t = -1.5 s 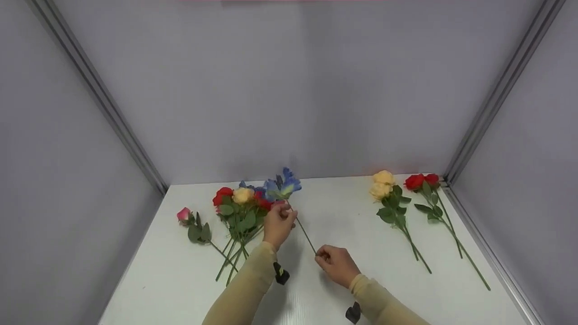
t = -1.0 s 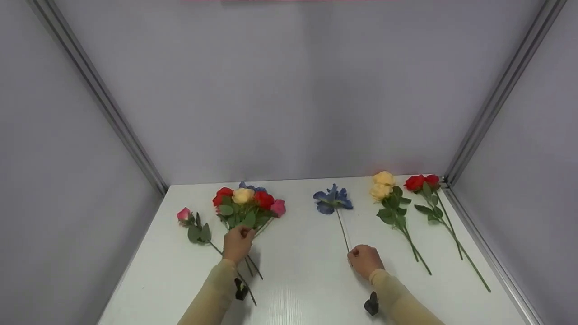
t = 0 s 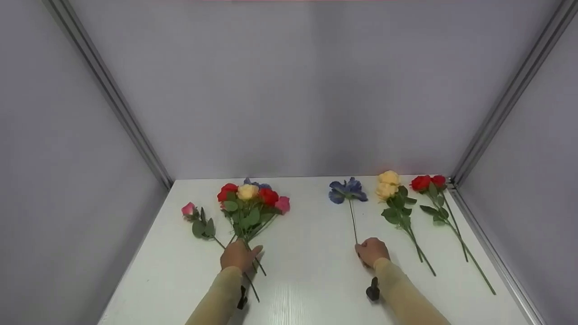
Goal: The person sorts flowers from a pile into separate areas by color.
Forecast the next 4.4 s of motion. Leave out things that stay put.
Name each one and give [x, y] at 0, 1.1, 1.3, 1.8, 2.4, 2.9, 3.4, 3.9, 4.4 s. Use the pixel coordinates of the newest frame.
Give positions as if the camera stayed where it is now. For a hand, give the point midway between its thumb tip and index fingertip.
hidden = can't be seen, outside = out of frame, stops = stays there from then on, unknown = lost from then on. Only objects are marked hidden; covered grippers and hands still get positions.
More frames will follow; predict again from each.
yellow rose: [245, 211] [245, 211] [245, 211] [245, 211] [236, 216] [233, 214] [231, 208] [261, 213] [329, 208]
left hand: [250, 249] [225, 255] [218, 259] [212, 265] [210, 261] [206, 247] [197, 241] [230, 248] [302, 254]
right hand: [357, 249] [357, 250] [357, 250] [357, 250] [357, 250] [357, 250] [357, 250] [347, 248] [309, 247]

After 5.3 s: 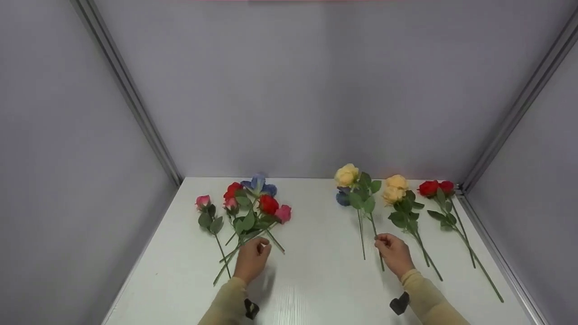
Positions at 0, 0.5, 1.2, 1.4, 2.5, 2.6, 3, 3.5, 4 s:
yellow rose: [362, 194] [402, 194] [411, 209] stops
pink rosebud with leaves: [212, 224] [212, 224] [212, 224] [212, 224] [211, 225] [212, 225] [217, 224] [200, 222] [211, 197]
left hand: [269, 245] [221, 249] [215, 259] [217, 259] [216, 264] [217, 265] [212, 267] [193, 260] [233, 229]
right hand: [374, 240] [412, 237] [425, 249] [424, 250] [421, 247] [421, 246] [420, 244] [411, 241] [368, 243]

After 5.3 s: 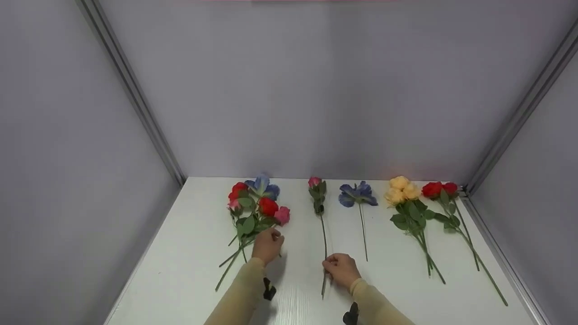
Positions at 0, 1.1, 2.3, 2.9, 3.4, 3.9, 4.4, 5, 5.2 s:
red rose: [246, 200] [246, 200] [245, 199] [242, 196] [273, 184] [327, 188] [349, 188] [432, 187] [445, 192]
left hand: [280, 237] [242, 248] [264, 245] [263, 233] [293, 232] [330, 250] [298, 248] [222, 247] [215, 250]
right hand: [322, 264] [326, 265] [324, 265] [322, 257] [312, 244] [321, 235] [356, 235] [448, 237] [465, 243]

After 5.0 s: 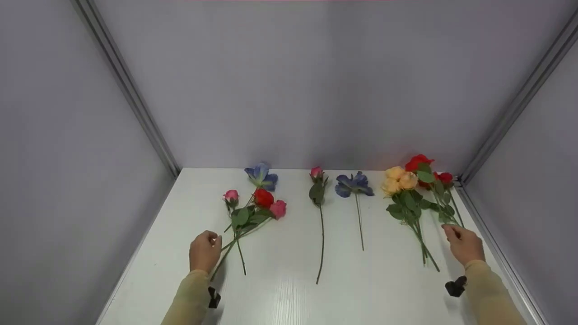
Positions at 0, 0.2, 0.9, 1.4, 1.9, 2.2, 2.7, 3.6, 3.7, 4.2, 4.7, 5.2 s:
red rose: [428, 177] [441, 182] [450, 193] stops
red rose: [252, 212] [252, 212] [252, 212] [252, 212] [252, 212] [251, 212] [244, 213] [248, 195] [260, 192] [309, 194] [317, 194] [374, 178]
left hand: [218, 238] [211, 240] [216, 246] [219, 250] [228, 249] [236, 247] [227, 249] [245, 229] [259, 226] [322, 232] [335, 236] [288, 236]
right hand: [443, 226] [459, 232] [471, 250] [472, 247] [470, 245] [467, 245] [462, 244] [416, 228] [398, 228] [337, 253] [342, 259] [395, 240]

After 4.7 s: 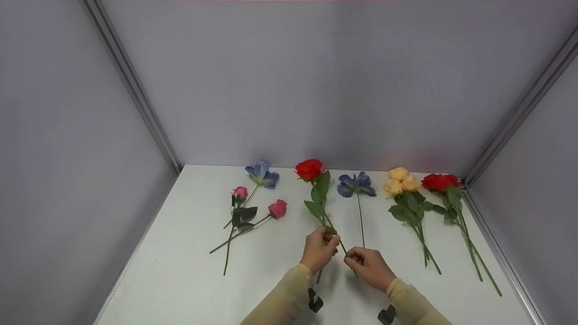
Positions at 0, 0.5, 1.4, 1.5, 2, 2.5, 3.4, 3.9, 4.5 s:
red rose: [319, 194] [377, 179] [460, 189] [459, 189] [454, 194] [459, 191] [466, 195] [475, 212] [471, 212]
left hand: [337, 237] [289, 236] [228, 243] stops
right hand: [343, 260] [397, 242] [472, 247] [472, 248] [472, 248] [481, 242] [480, 247] [477, 253] [474, 255]

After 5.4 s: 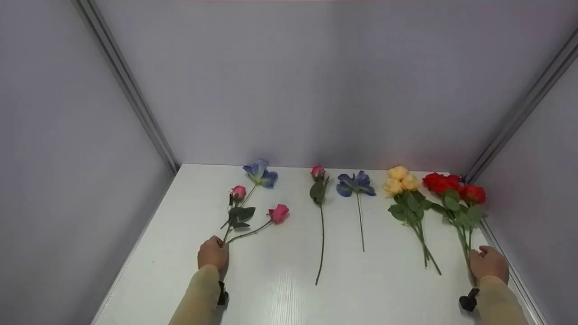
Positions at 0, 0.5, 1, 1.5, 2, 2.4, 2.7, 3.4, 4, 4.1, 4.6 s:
pink rosebud with leaves: [237, 215] [237, 215] [235, 209] [238, 206] [254, 194] [293, 190] [318, 195] [343, 201] [371, 193] [371, 195] [332, 198]
left hand: [223, 245] [222, 245] [220, 239] [228, 229] [245, 220] [281, 218] [306, 222] [326, 232] [278, 229] [264, 227] [234, 239]
right hand: [477, 249] [477, 238] [460, 228] [423, 219] [386, 222] [343, 227] [324, 226] [325, 224] [360, 219] [362, 220] [337, 218]

